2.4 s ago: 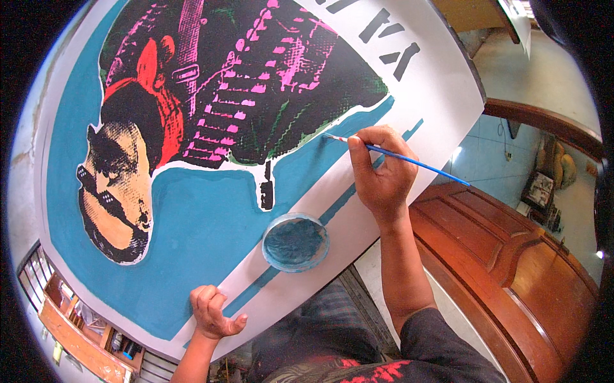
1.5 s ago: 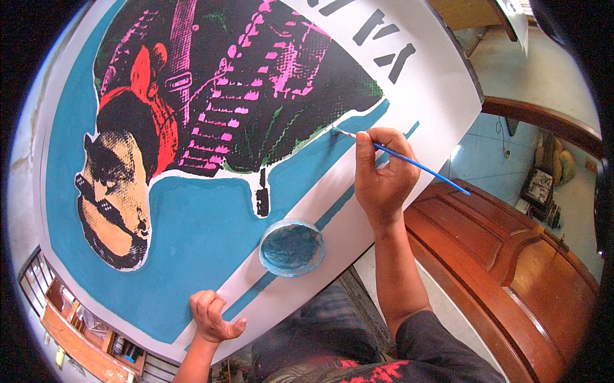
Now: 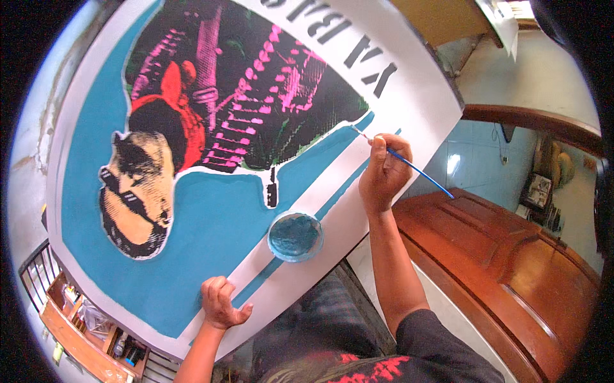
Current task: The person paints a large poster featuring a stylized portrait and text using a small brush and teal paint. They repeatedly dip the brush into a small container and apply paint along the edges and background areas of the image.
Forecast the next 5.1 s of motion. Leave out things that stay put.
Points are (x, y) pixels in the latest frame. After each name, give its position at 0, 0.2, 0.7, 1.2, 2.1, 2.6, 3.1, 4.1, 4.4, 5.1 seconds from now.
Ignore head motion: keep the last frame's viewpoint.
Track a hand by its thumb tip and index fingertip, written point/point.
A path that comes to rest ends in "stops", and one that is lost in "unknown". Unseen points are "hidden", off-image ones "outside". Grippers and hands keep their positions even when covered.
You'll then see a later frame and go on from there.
small blue-handled paintbrush: (403, 160) (424, 166) (425, 237) (445, 232) (446, 252) (444, 248) (402, 232) (408, 160) (378, 139) (319, 289)
round container of teal paint: (296, 237) (296, 237) (296, 237) (296, 237) (300, 229) (287, 276) (258, 307) (221, 332) (226, 325) (249, 313)
left hand: (253, 304)/(232, 286) (259, 295)/(238, 278) (262, 273)/(237, 254) (293, 244)/(250, 220) (314, 219)/(274, 178) (299, 259)/(258, 234) (274, 283)/(231, 273) (243, 315)/(200, 305) (249, 316)/(205, 304) (282, 287)/(220, 270)
right hand: (377, 137)/(376, 139) (411, 151)/(404, 154) (412, 232)/(410, 232) (432, 226)/(431, 228) (432, 248)/(431, 248) (427, 242)/(425, 242) (386, 235)/(387, 232) (381, 155)/(379, 153) (353, 136)/(354, 135) (284, 293)/(284, 288)

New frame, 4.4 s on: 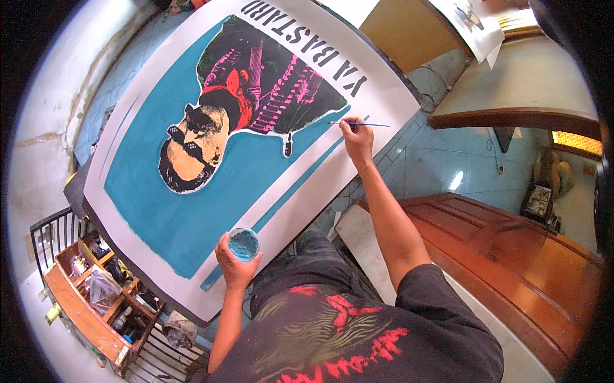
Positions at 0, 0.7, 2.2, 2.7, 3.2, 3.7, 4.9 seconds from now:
small blue-handled paintbrush: (359, 124) (314, 191) (356, 138) (351, 137) (349, 139) (352, 134) (365, 130)
round container of teal paint: (243, 244) (271, 196) (237, 195) (239, 194) (238, 194) (238, 194) hidden
left hand: (259, 254)/(227, 234) (290, 212)/(253, 182) (256, 211)/(217, 191) stops
right hand: (342, 122)/(343, 122) (292, 194)/(293, 189) (338, 132)/(338, 131) (333, 131)/(333, 130) (332, 130)/(333, 130) (335, 127)/(336, 126) (345, 122)/(346, 121)

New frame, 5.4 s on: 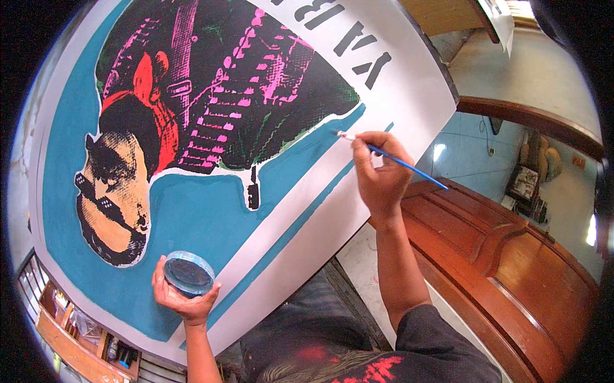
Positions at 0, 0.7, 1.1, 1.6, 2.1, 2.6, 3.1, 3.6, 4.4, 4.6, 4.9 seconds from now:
small blue-handled paintbrush: (390, 157) (381, 163) (386, 164) (309, 253) (268, 268) (243, 280) (239, 281) (236, 286) (240, 288) (241, 288) (264, 264)
round container of teal paint: (188, 274) (188, 275) (189, 273) (193, 262) (196, 258) (195, 261) (187, 271) (188, 272) (192, 271) stops
left hand: (220, 285)/(158, 276) (220, 285)/(157, 277) (223, 282)/(161, 275) (223, 270)/(170, 264) (227, 271)/(170, 258) (226, 269)/(169, 261) (217, 275)/(166, 271) (221, 277)/(162, 276) (223, 278)/(166, 275) (222, 278)/(166, 274) (223, 280)/(168, 269)
right hand: (355, 141)/(356, 139) (346, 146)/(348, 143) (357, 147)/(359, 145) (277, 243)/(281, 242) (236, 258)/(238, 255) (214, 266)/(217, 265) (212, 273)/(215, 273) (207, 280)/(209, 279) (212, 283)/(213, 284) (215, 277)/(216, 279) (229, 249)/(232, 246)

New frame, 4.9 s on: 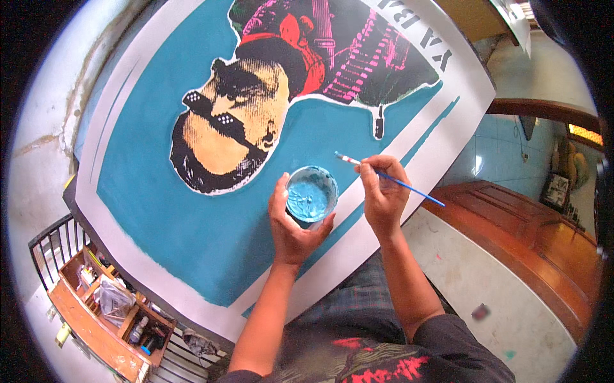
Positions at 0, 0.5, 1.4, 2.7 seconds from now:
small blue-handled paintbrush: (390, 178) (361, 131) (344, 130) (350, 128)
left hand: (332, 213)/(286, 187) (331, 216)/(288, 194) (335, 222)/(294, 203) (336, 224)/(294, 203)
right hand: (358, 165)/(362, 163) (331, 117)/(336, 115) (319, 119)/(320, 115) (325, 115)/(327, 112)

